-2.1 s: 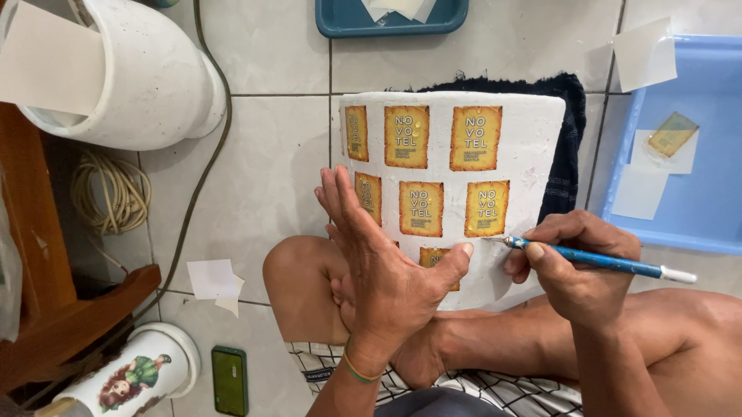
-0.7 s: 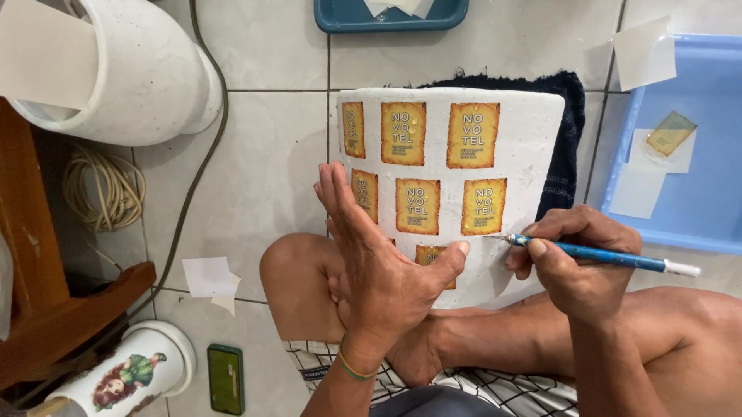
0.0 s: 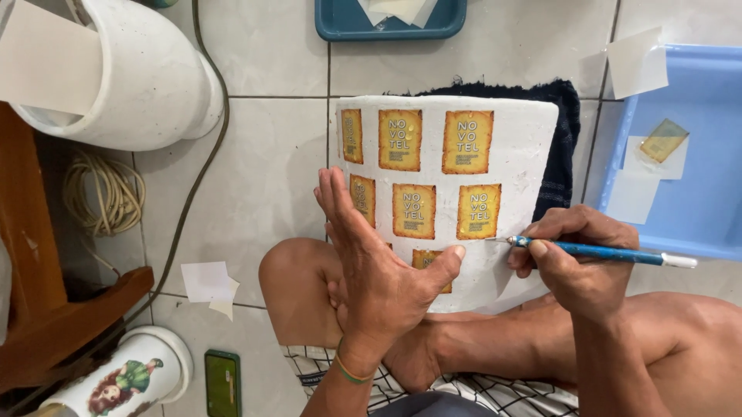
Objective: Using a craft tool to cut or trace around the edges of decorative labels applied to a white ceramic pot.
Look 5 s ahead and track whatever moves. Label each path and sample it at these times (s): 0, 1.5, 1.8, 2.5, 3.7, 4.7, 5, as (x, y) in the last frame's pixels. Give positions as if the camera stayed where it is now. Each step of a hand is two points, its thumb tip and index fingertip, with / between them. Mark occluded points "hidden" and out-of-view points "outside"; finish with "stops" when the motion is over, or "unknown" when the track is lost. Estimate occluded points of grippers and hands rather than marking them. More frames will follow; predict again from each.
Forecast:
blue craft knife: (595, 251) (596, 248) (597, 248) (593, 276) (571, 288) (567, 285) (567, 283)
white ceramic pot with yellow labels: (441, 197) (438, 199) (438, 199) (438, 210) stops
right hand: (531, 240)/(531, 238) (534, 239)/(540, 239) (537, 235)/(543, 239) (547, 258)/(546, 253) (520, 265)/(517, 254) (518, 263)/(516, 253) (519, 259)/(516, 248)

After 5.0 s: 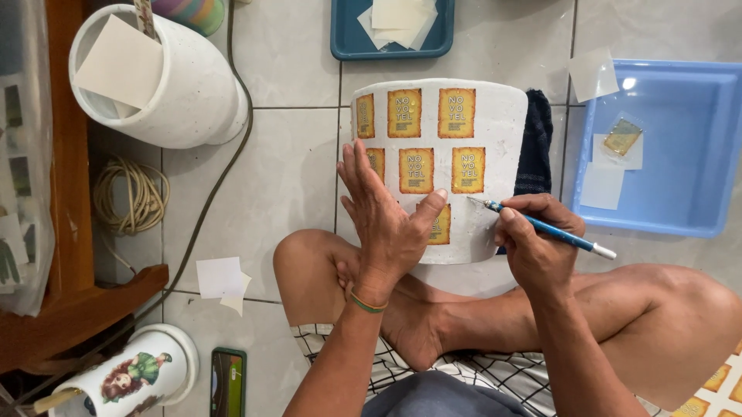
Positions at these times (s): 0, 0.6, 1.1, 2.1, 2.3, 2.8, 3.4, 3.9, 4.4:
left hand: (447, 198)/(356, 141) (452, 206)/(355, 142) (460, 204)/(357, 139) (460, 204)/(356, 138) (460, 203)/(356, 138) (459, 204)/(355, 138) (441, 199)/(356, 139) (460, 203)/(355, 141) (460, 208)/(356, 139)

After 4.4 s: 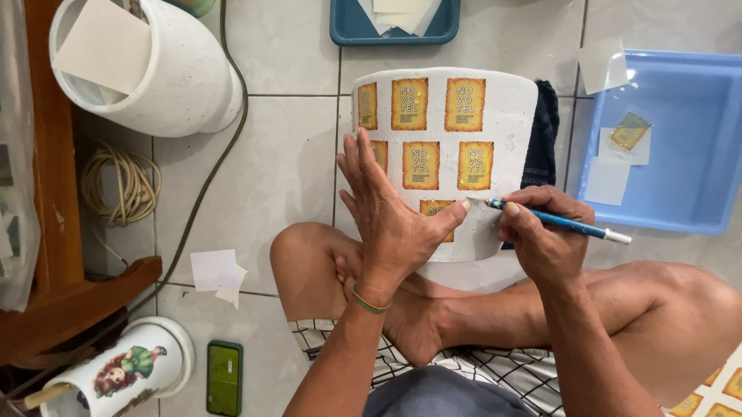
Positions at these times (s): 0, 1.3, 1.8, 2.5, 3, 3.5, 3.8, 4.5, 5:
blue craft knife: (552, 219) (567, 230) (559, 233) (597, 275) (523, 250) (488, 216) (488, 215) (485, 214) (477, 215)
white ceramic pot with yellow labels: (441, 163) (437, 162) (424, 164) (409, 176) (425, 167) (433, 163) stops
left hand: (466, 206)/(358, 133) (442, 185)/(358, 132) (406, 185)/(344, 138) (295, 209)/(284, 163) (453, 142)/(388, 35) (449, 139)/(424, 58) (447, 140)/(424, 59) (449, 146)/(425, 59) (448, 145)/(426, 66)
right hand: (508, 205)/(506, 202) (521, 196)/(520, 197) (528, 194)/(529, 192) (568, 234)/(565, 231) (501, 205)/(509, 206) (472, 181)/(477, 182) (469, 180)/(477, 181) (466, 179)/(473, 177) (461, 179)/(470, 179)

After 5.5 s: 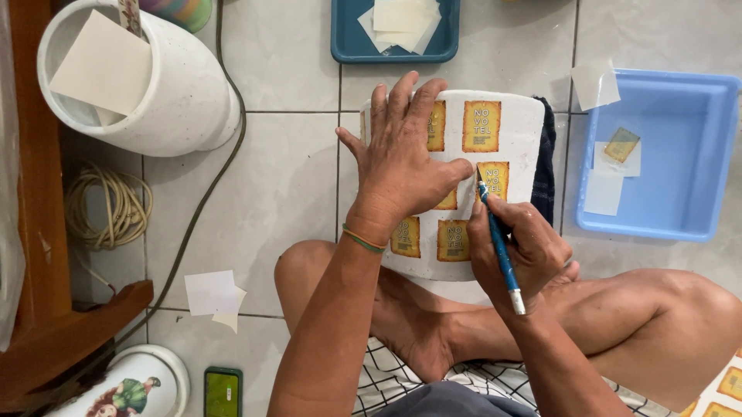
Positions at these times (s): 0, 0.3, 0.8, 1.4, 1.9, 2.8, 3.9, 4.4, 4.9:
blue craft knife: (499, 240) (502, 239) (533, 250) (514, 240) (508, 238) (502, 239) (502, 247) (503, 252) (502, 257)
right hand: (484, 203)/(490, 206) (482, 204)/(490, 206) (517, 215)/(526, 214) (499, 212)/(511, 205) (493, 208)/(497, 206) (489, 209)/(493, 207) (489, 216)/(492, 219) (491, 221)/(494, 224) (490, 227)/(493, 229)

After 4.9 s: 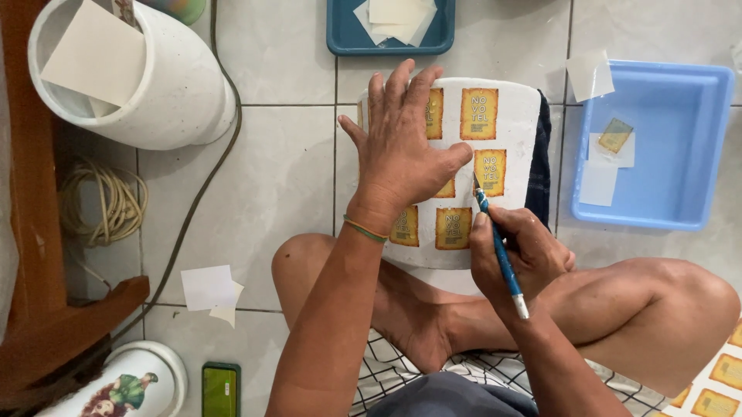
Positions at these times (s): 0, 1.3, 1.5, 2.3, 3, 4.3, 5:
blue craft knife: (499, 243) (499, 261) (501, 262) (520, 257) (515, 230) (523, 235) (533, 261)
right hand: (486, 213)/(489, 216) (488, 237)/(490, 235) (489, 238)/(490, 235) (497, 230)/(506, 224) (494, 199)/(498, 197) (493, 210)/(500, 206) (497, 237)/(502, 235)

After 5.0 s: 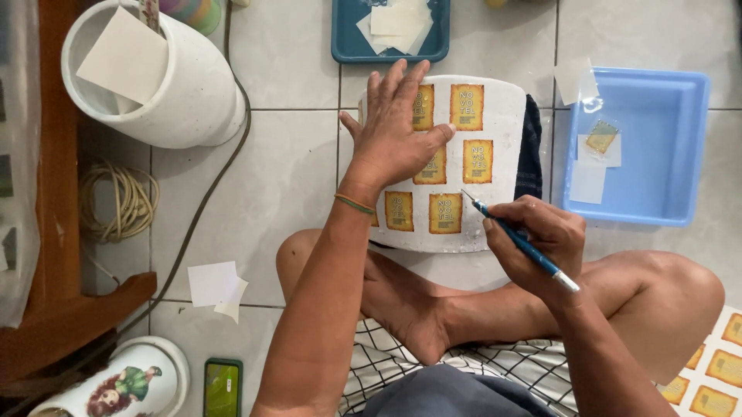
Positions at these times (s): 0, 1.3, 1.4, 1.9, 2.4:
blue craft knife: (519, 240) (576, 212) (569, 191) (564, 249) (569, 198)
white ceramic pot with yellow labels: (439, 162) (441, 163) (446, 162) (457, 166) (457, 166)
left hand: (450, 127)/(425, 66) (447, 118)/(409, 41) (441, 123)/(406, 52) (375, 229)/(350, 183) (348, 271)/(330, 240)
right hand: (486, 219)/(491, 217) (543, 188)/(551, 180) (540, 168)/(546, 164) (535, 227)/(536, 220) (538, 177)/(543, 168)

